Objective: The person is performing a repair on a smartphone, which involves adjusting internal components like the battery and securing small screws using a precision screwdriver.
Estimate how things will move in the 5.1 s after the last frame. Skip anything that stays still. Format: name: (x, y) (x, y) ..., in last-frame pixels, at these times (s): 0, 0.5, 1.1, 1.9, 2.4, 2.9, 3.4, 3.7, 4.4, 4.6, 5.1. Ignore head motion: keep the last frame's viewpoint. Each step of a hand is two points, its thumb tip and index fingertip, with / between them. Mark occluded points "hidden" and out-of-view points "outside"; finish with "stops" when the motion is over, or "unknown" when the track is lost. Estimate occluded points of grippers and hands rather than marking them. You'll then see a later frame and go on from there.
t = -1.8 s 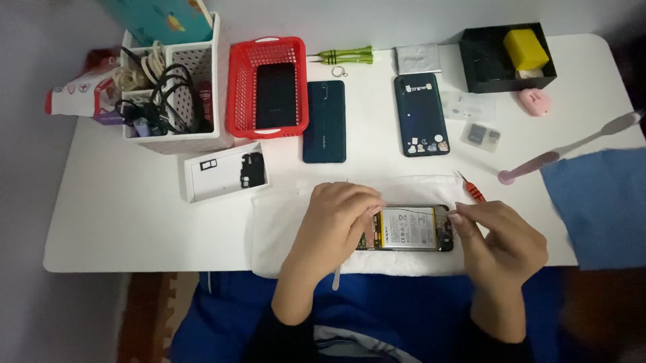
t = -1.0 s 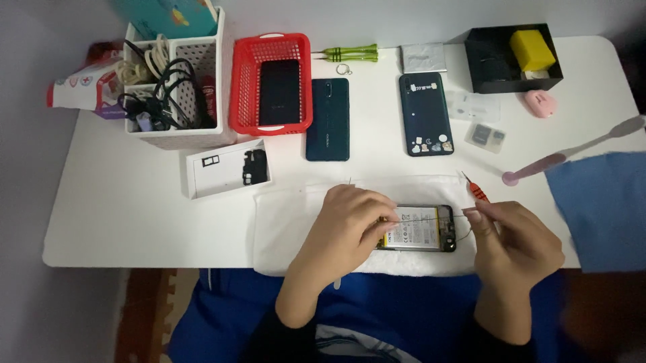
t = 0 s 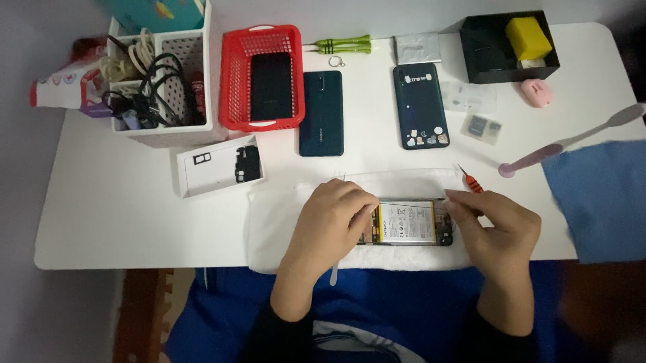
left hand: (371, 207)/(374, 208) (366, 206)/(371, 208) (366, 204)/(370, 202) (359, 201)/(368, 198) (341, 193)/(353, 184) (341, 193)/(348, 179) (349, 189)/(355, 179) (350, 186)/(354, 178) (358, 201)/(361, 202) stops
right hand: (451, 200)/(453, 198) (450, 196)/(447, 191) (455, 191)/(462, 184) (379, 199)/(376, 196) (376, 201)/(371, 197) (380, 199)/(372, 197) (382, 205)/(367, 199) (385, 206)/(367, 199) (385, 204)/(377, 196) stops

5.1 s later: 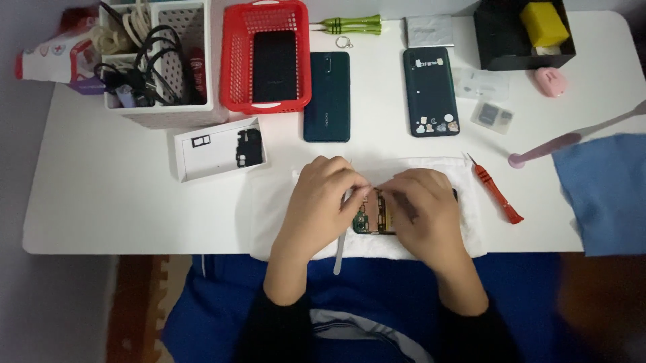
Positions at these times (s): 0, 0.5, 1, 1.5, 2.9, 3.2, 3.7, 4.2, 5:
thin black antenna cable: hidden hidden hidden hidden hidden (381, 187) (380, 186) (396, 185) hidden
left hand: (365, 188)/(366, 191) (372, 186)/(374, 190) (376, 190)/(376, 191) (373, 195)/(377, 192) (363, 197)/(374, 194) (359, 195)/(369, 191) (344, 189)/(354, 184) (354, 187)/(361, 183) (366, 186)/(371, 187)
right hand: (390, 193)/(385, 186) (386, 191)/(384, 189) (386, 195)/(385, 192) (389, 196)/(386, 191) (391, 194)/(391, 191) (391, 192)/(391, 189) (393, 189)/(392, 188) (412, 189)/(411, 186) (386, 191)/(381, 187)

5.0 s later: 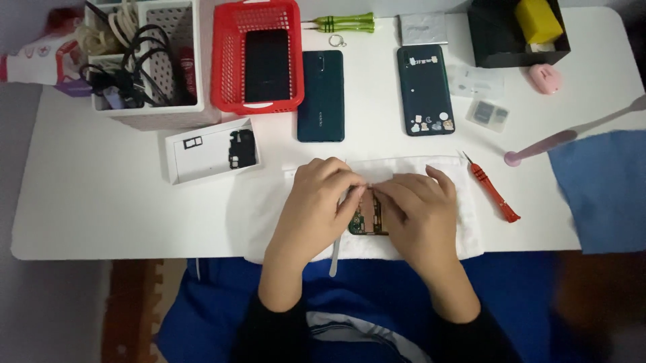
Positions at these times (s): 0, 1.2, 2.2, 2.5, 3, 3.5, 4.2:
left hand: (361, 187)/(366, 188) (338, 176)/(339, 168) (357, 186)/(352, 166) (359, 185)/(352, 170) (359, 183)/(345, 168) (351, 176)/(349, 164) (354, 173)/(348, 163)

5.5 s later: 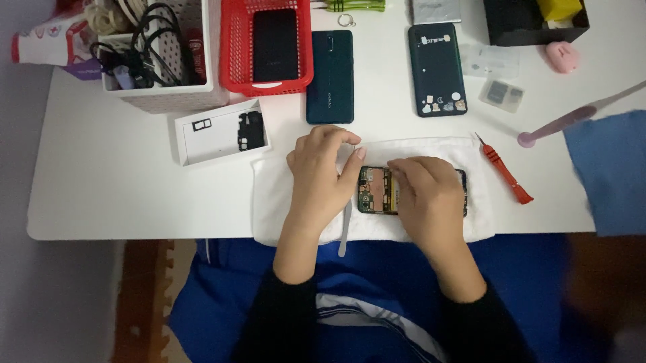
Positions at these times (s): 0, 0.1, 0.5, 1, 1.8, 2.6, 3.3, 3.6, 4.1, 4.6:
left hand: (362, 151)/(357, 143) (362, 150)/(357, 142) (366, 154)/(359, 142) (366, 156)/(358, 142) (370, 162)/(357, 141) (366, 157)/(358, 140) (368, 163)/(360, 140) stops
right hand: (401, 167)/(394, 162) (402, 167)/(393, 160) (400, 168)/(391, 162) (402, 169)/(392, 163) (400, 168)/(390, 164) (395, 167)/(388, 162) (397, 168)/(389, 161) (397, 166)/(391, 160) (406, 173)/(390, 166) (424, 173)/(403, 169)

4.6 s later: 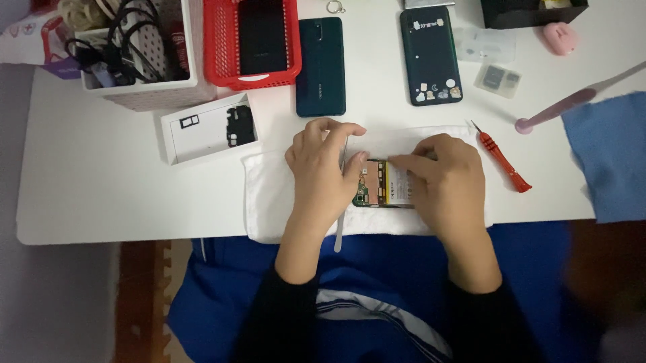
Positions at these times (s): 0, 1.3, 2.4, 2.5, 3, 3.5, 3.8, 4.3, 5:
thin black antenna cable: hidden hidden hidden hidden (405, 159) (418, 160) (422, 159) (426, 158) (431, 158)
left hand: (362, 155)/(360, 134) (361, 156)/(361, 135) (362, 156)/(362, 135) (361, 156)/(360, 135) (361, 154)/(362, 136) (366, 167)/(402, 157) (373, 174)/(405, 162) (368, 177)/(401, 167) (368, 170)/(399, 165)
right hand: (419, 164)/(398, 161) (400, 163)/(384, 159) (411, 168)/(392, 163) (420, 170)/(403, 163) (439, 165)/(412, 156) (474, 167)/(436, 157) (480, 168)/(444, 156) (469, 166)/(454, 155) (468, 160)/(471, 159)

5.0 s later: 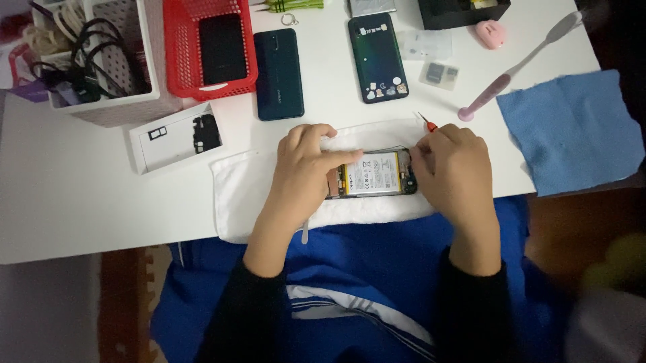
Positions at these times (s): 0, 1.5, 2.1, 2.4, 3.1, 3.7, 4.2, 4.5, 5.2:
right hand: (417, 148)/(420, 148) (418, 153)/(403, 151) (420, 151)/(405, 151) (418, 150)/(403, 150) (374, 166)/(363, 152) (411, 160)/(403, 153) (430, 158)/(410, 155) (414, 157)/(404, 154) (407, 168)/(402, 151)

